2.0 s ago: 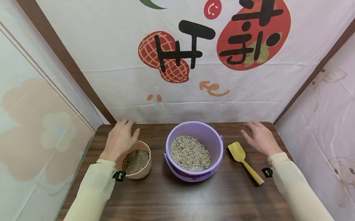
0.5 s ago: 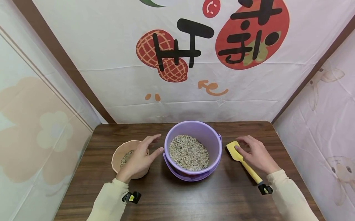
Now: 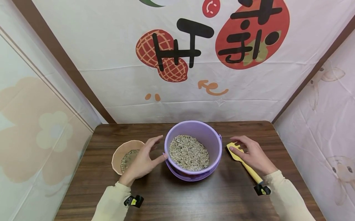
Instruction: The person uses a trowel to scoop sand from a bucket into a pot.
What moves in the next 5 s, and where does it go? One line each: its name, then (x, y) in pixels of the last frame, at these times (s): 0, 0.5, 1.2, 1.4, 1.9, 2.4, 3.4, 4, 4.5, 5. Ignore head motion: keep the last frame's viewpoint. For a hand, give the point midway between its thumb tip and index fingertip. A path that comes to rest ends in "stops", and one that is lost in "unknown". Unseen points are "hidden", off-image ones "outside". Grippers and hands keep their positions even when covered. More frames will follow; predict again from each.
left hand: (159, 145) (162, 149) (166, 150) stops
right hand: (223, 144) (221, 143) (221, 144) (222, 144) (224, 147) (228, 152) (240, 161) (241, 168) (239, 170) (239, 170)

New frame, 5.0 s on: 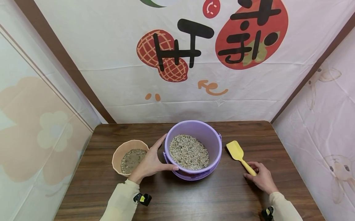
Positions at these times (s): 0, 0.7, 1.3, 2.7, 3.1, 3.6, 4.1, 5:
yellow toy trowel: (241, 160) (242, 161) (243, 160) (243, 159) (243, 159) (246, 156) (245, 150) (245, 137)
right hand: (238, 169) (240, 169) (241, 166) (243, 164) (244, 163) (247, 161) (247, 156) (247, 144)

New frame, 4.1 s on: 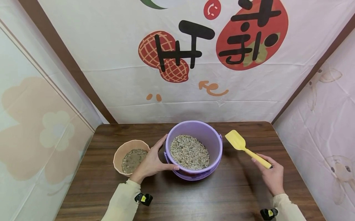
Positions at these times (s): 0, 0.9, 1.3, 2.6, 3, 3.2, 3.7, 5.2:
yellow toy trowel: (246, 150) (245, 137) (243, 135) (221, 142) (217, 144) (215, 145) (212, 147) (205, 146)
right hand: (248, 156) (248, 145) (247, 142) (225, 144) (219, 145) (216, 146) (213, 147) (205, 144)

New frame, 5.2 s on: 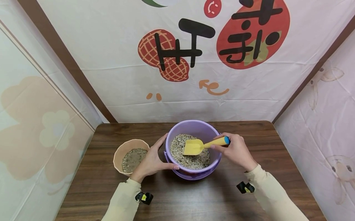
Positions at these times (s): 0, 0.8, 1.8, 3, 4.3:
yellow toy trowel: (205, 145) (201, 144) (197, 144) (196, 143) (209, 134)
right hand: (205, 143) (201, 141) (197, 141) (199, 142) (215, 134)

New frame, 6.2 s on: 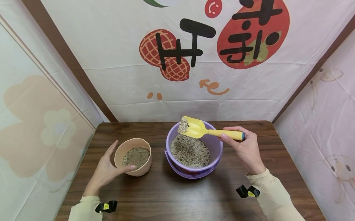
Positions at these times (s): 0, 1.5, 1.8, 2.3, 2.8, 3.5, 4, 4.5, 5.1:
yellow toy trowel: (209, 131) (170, 139) (159, 141) (149, 142) (149, 140) (156, 139) (158, 138) (166, 137) (175, 135)
right hand: (215, 132) (176, 138) (163, 140) (149, 140) (147, 138) (152, 138) (155, 138) (165, 137) (179, 135)

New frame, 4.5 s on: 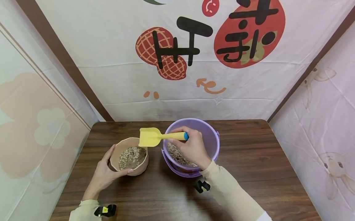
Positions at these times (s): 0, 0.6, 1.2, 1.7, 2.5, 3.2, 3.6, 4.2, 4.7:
yellow toy trowel: (163, 136) (172, 134) (192, 131) (205, 134) (209, 142) stops
left hand: (115, 155) (115, 155) (116, 155) (116, 155) (116, 155) (114, 154) (117, 148) (151, 144) (162, 146)
right hand: (162, 136) (176, 134) (198, 132) (210, 135) (213, 142) stops

